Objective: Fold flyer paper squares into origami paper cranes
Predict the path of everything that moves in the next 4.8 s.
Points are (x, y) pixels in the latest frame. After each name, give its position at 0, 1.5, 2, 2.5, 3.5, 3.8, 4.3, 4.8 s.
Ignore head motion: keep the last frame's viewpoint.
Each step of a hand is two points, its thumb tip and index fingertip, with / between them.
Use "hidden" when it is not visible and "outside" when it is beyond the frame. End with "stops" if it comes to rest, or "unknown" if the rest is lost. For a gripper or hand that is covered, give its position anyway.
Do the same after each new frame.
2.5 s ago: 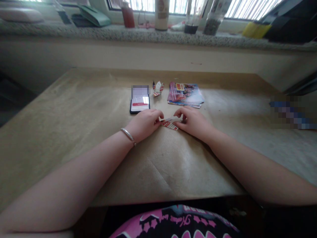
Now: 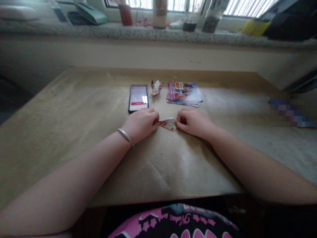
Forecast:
left hand: (156, 122)/(155, 123) (157, 121)/(156, 124) (154, 120)/(155, 122) (153, 122)/(155, 125) (161, 123)/(161, 119) (161, 117)/(161, 117) (162, 114)/(163, 115) (166, 113)/(163, 111)
right hand: (177, 123)/(179, 125) (173, 121)/(170, 123) (177, 120)/(177, 123) (179, 122)/(178, 125) (176, 120)/(176, 120) (178, 121)/(175, 120) (172, 122)/(169, 122) (169, 125)/(167, 125)

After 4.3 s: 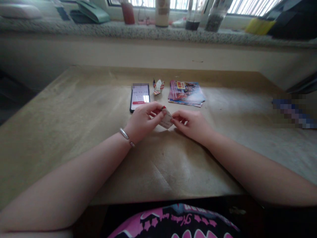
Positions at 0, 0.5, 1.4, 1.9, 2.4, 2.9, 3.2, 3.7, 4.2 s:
left hand: (164, 113)/(165, 115) (168, 112)/(165, 111) (167, 114)/(165, 108) (170, 115)/(169, 112) (173, 121)/(169, 114) (175, 119)/(169, 115) (176, 120)/(169, 116) (167, 117)/(167, 111) (166, 123)/(172, 121)
right hand: (173, 121)/(171, 122) (170, 124)/(169, 124) (170, 119)/(172, 116) (172, 116)/(171, 112) (173, 116)/(173, 117) (178, 117)/(179, 117) (175, 117)/(174, 116) (176, 112)/(180, 110) (175, 116)/(176, 114)

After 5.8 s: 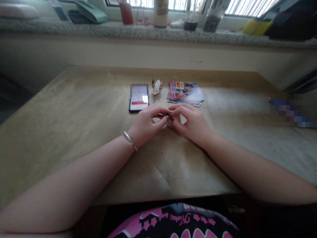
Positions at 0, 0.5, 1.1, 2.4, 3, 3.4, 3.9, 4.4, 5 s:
left hand: (168, 118)/(172, 113) (167, 117)/(167, 116) (166, 116)/(166, 117) (166, 116)/(163, 113) (166, 116)/(164, 117) (167, 116)/(166, 116) (169, 116)/(166, 116) (170, 116)/(165, 118) (167, 114)/(166, 114)

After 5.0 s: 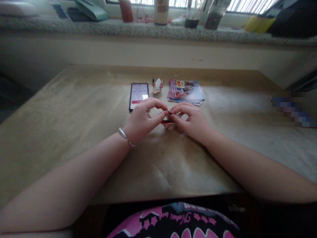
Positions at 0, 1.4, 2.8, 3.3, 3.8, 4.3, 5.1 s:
partly folded red and white flyer paper: (169, 122) (169, 116) (161, 117) (162, 113) (163, 117) (165, 112) (164, 118)
left hand: (167, 113)/(167, 112) (171, 120)/(173, 118) (165, 105)/(164, 112) (171, 113)/(166, 115) (172, 112)/(165, 116) (169, 110)/(166, 116) (168, 113)/(166, 116)
right hand: (170, 116)/(170, 118) (169, 110)/(167, 107) (164, 121)/(171, 122) (164, 119)/(171, 123) (164, 124)/(171, 126) (167, 117)/(175, 121) (167, 118)/(171, 125)

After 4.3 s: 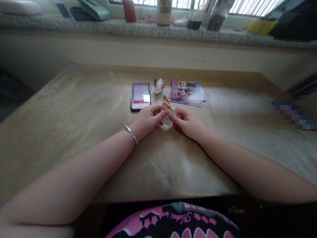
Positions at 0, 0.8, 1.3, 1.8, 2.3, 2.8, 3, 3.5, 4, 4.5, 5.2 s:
partly folded red and white flyer paper: (166, 112) (165, 118) (168, 114) (168, 113) (168, 114) (169, 117) (168, 116) (170, 119) stops
left hand: (171, 110)/(167, 116) (169, 113)/(167, 115) (167, 116)/(165, 118) (169, 116)/(169, 102) (171, 118)/(169, 108) (172, 117)/(168, 110) (169, 109)/(167, 110) (172, 113)/(167, 112) (174, 115)/(167, 113) (173, 113)/(166, 112) (174, 114)/(168, 114)
right hand: (168, 117)/(177, 121) (169, 118)/(172, 125) (170, 116)/(170, 116) (170, 117)/(176, 111) (170, 119)/(170, 115) (174, 115)/(173, 115) (172, 115)/(172, 115) (172, 115)/(172, 115) (172, 117)/(173, 117) (173, 114)/(176, 115) (172, 116)/(175, 119)

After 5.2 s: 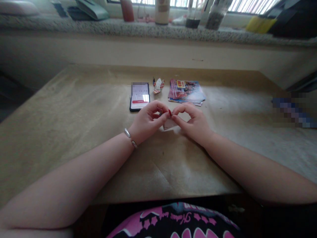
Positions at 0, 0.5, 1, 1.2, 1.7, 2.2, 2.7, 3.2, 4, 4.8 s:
partly folded red and white flyer paper: (170, 121) (170, 123) (173, 121) (174, 118) (176, 119) (175, 121) (175, 120) (175, 120) (172, 123) (171, 123)

